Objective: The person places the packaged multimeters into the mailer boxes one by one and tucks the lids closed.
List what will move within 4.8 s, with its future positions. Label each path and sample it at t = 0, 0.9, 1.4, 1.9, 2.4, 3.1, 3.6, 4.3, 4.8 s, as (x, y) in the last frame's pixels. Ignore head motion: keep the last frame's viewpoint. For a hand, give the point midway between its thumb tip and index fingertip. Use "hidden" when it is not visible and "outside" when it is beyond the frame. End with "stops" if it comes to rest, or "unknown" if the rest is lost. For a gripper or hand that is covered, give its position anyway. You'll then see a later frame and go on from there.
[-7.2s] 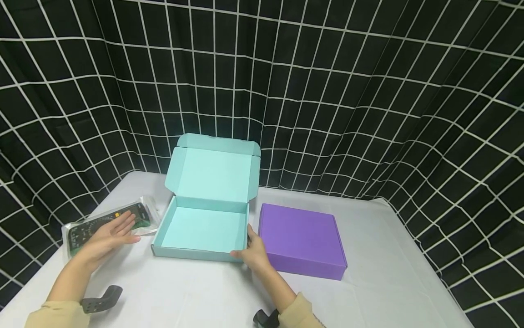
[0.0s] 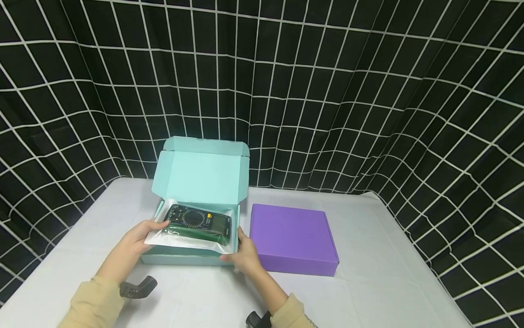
teal mailer box: (199, 206) (198, 211) (198, 210) (198, 211) (198, 210) (197, 211) (196, 212) (193, 216) (192, 216)
right hand: (236, 242) (236, 242) (235, 239) (256, 199) (257, 188) (254, 192) (252, 195) (252, 197) (257, 192)

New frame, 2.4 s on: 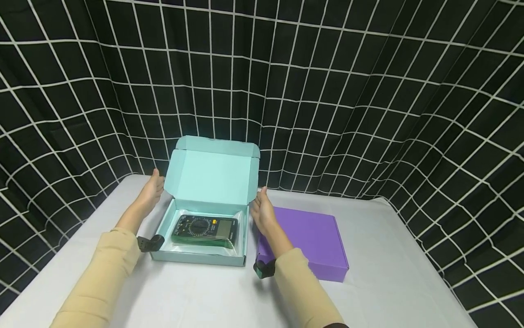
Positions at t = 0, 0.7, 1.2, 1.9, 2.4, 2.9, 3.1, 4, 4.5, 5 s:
teal mailer box: (208, 210) (207, 210) (206, 211) (203, 215) (202, 215) (201, 224) (200, 226) stops
left hand: (164, 173) (168, 179) (166, 189) (169, 197) (151, 189) (150, 197) (148, 202) (138, 208) (138, 212) (139, 220)
right hand: (267, 189) (264, 193) (262, 196) (263, 199) (268, 194) (268, 204) (267, 208) (266, 215) (267, 217) (263, 227)

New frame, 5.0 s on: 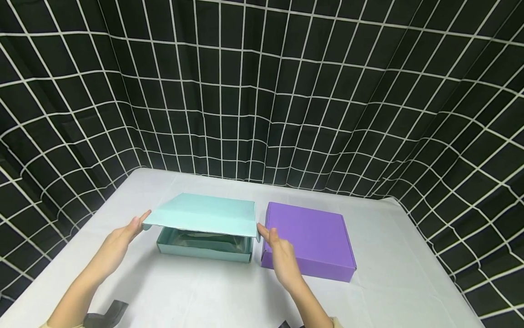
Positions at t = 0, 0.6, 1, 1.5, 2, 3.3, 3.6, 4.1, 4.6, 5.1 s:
left hand: (148, 215) (148, 231) (148, 236) (151, 240) (156, 248) (153, 254) (152, 254) (150, 256) (157, 253) (156, 254)
right hand: (270, 226) (266, 240) (265, 247) (261, 249) (254, 255) stops

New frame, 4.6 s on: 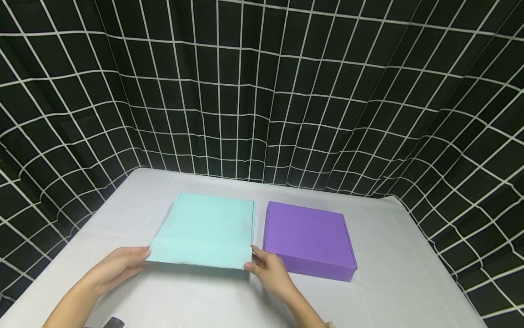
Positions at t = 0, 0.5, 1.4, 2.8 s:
left hand: (156, 254) (155, 254) (160, 238) (167, 244)
right hand: (252, 256) (253, 256) (252, 243) (252, 247)

